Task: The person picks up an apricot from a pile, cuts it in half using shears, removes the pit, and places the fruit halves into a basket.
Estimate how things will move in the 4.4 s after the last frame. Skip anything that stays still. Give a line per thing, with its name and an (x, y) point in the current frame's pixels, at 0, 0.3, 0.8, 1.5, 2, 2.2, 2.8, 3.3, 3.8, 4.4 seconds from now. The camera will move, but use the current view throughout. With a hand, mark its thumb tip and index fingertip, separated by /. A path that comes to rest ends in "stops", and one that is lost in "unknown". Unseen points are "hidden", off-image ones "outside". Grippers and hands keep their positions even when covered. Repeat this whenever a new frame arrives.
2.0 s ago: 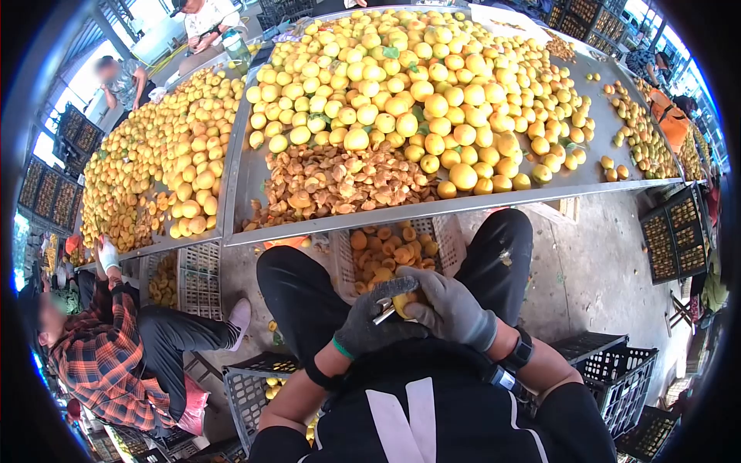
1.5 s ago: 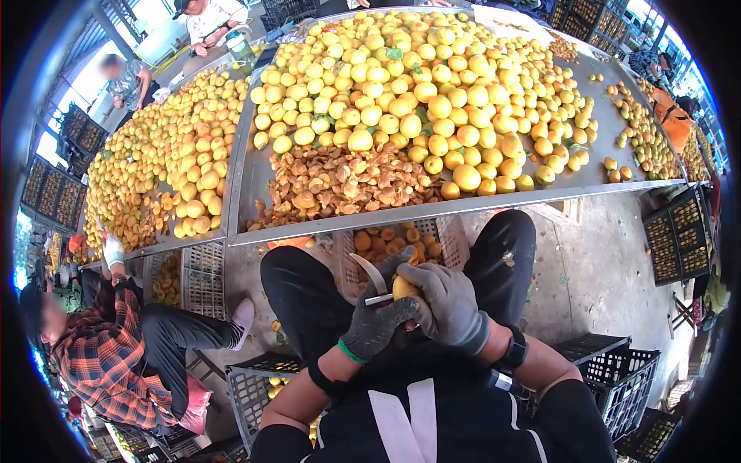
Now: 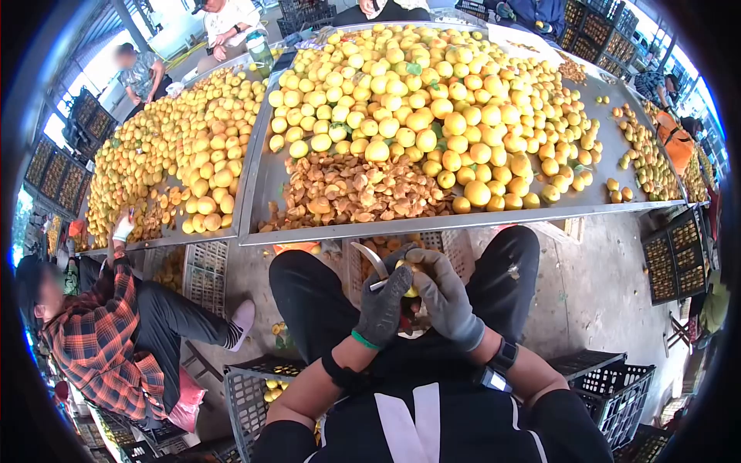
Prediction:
red-handled curved cutter: (380, 273) (386, 281) (390, 263) (316, 276) (303, 311) (307, 320) (348, 285) (384, 254) (402, 289) (414, 275)
orange apricot: (376, 152) (376, 152) (376, 152) (376, 152) (376, 152) (376, 152) (377, 152) (433, 240) (433, 287) (433, 285)
left hand: (407, 271)/(412, 255) (419, 277)/(409, 251) (414, 268)/(416, 249) (310, 262)/(340, 255) (296, 293)/(324, 287) (302, 305)/(331, 302) (323, 304)/(332, 296) (392, 263)/(389, 246) (412, 294)/(414, 289) (408, 292)/(402, 269)
right hand: (421, 273)/(411, 261) (428, 253)/(416, 255) (439, 264)/(426, 260) (430, 262)/(420, 259) (394, 196)/(380, 193) (437, 173)/(432, 173) (390, 159)/(367, 145) (439, 218)/(419, 217) (431, 266)/(419, 272) (435, 280)/(419, 271)

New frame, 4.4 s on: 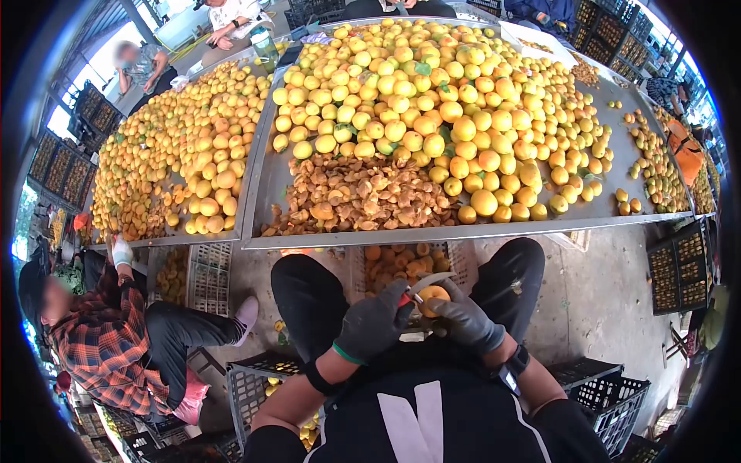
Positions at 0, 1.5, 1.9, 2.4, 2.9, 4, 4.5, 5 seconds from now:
red-handled curved cutter: (415, 291) (426, 309) (428, 295) (437, 303) (435, 315) (427, 285) (426, 318) (420, 321)
orange apricot: (433, 301) (437, 318) (437, 308) (450, 310) (446, 322) (471, 286) (463, 300) (456, 303)
left hand: (408, 306)/(403, 285) (409, 323)/(421, 292) (407, 316)/(421, 282) (436, 333)/(435, 297) (429, 342)/(426, 304) (429, 318)/(421, 273) (425, 335)/(421, 306) (412, 335)/(411, 311)
right hand: (435, 298)/(420, 286) (418, 336)/(428, 305) (421, 313)/(428, 300) (440, 321)/(441, 296) (437, 344)/(438, 311) (478, 301)/(469, 262) (446, 331)/(462, 281) (439, 334)/(454, 286)

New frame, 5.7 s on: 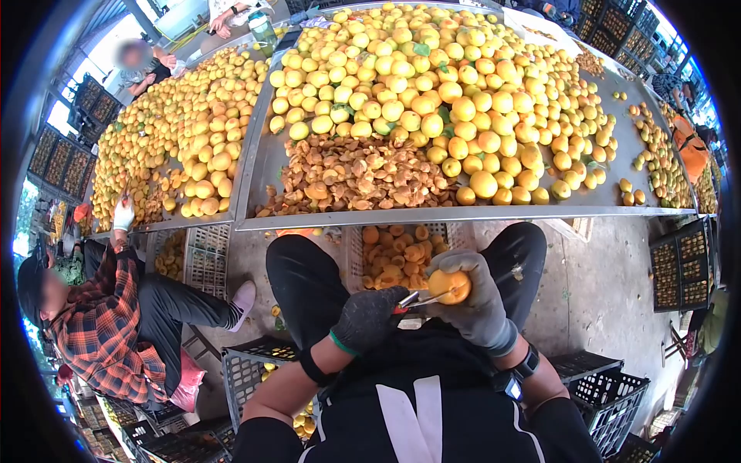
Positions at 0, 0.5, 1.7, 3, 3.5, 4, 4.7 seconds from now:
red-handled curved cutter: (412, 302) (415, 294) (423, 271) (416, 287) (409, 269) (375, 221) (385, 236)
orange apricot: (449, 286) (445, 280) (442, 253) (421, 286) (417, 279) (429, 253) (413, 266)
left hand: (403, 311)/(405, 294) (404, 305)/(406, 287) (421, 286)/(407, 263) (420, 308)/(403, 261) (431, 298)/(418, 257) (397, 246)/(404, 243) (398, 259)/(402, 252)
right hand: (429, 310)/(445, 271) (426, 307)/(442, 265) (442, 268)/(436, 233) (417, 287)/(409, 268) (417, 272)/(424, 252) (454, 244)/(440, 242) (408, 281)/(411, 249)

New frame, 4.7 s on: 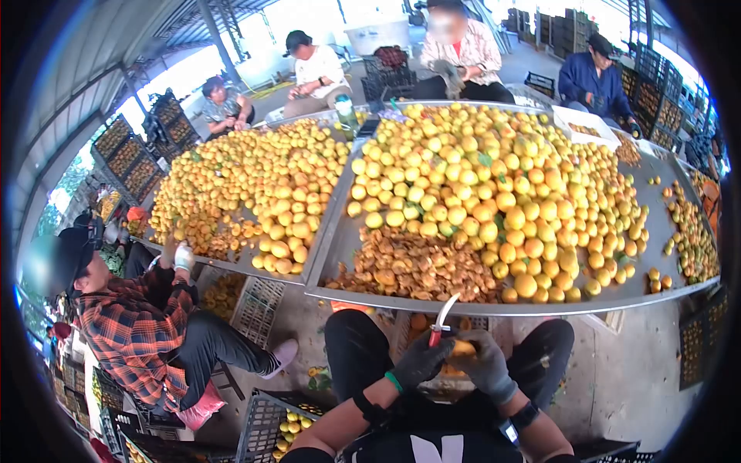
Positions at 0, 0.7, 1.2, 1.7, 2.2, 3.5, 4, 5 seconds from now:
red-handled curved cutter: (441, 322) (433, 340) (422, 324) (417, 328) (409, 333) (409, 325) (393, 318) (367, 333)
orange apricot: (460, 348) (453, 399) (450, 396) (451, 395) (458, 384) (457, 388) (466, 372) hidden
left hand: (448, 341)/(452, 337) (458, 356)/(470, 346) (449, 337)/(457, 328) (440, 346)/(455, 336) (441, 342)/(451, 336) (429, 326)/(441, 339) (401, 308)/(411, 326) (377, 327)/(386, 337)
right hand: (454, 360)/(460, 334) (449, 383)/(432, 382) (450, 381)/(435, 378) (446, 385)/(434, 380) (444, 397)/(446, 372) (444, 393)/(455, 378) (475, 358)/(462, 356) (485, 281)/(483, 267)

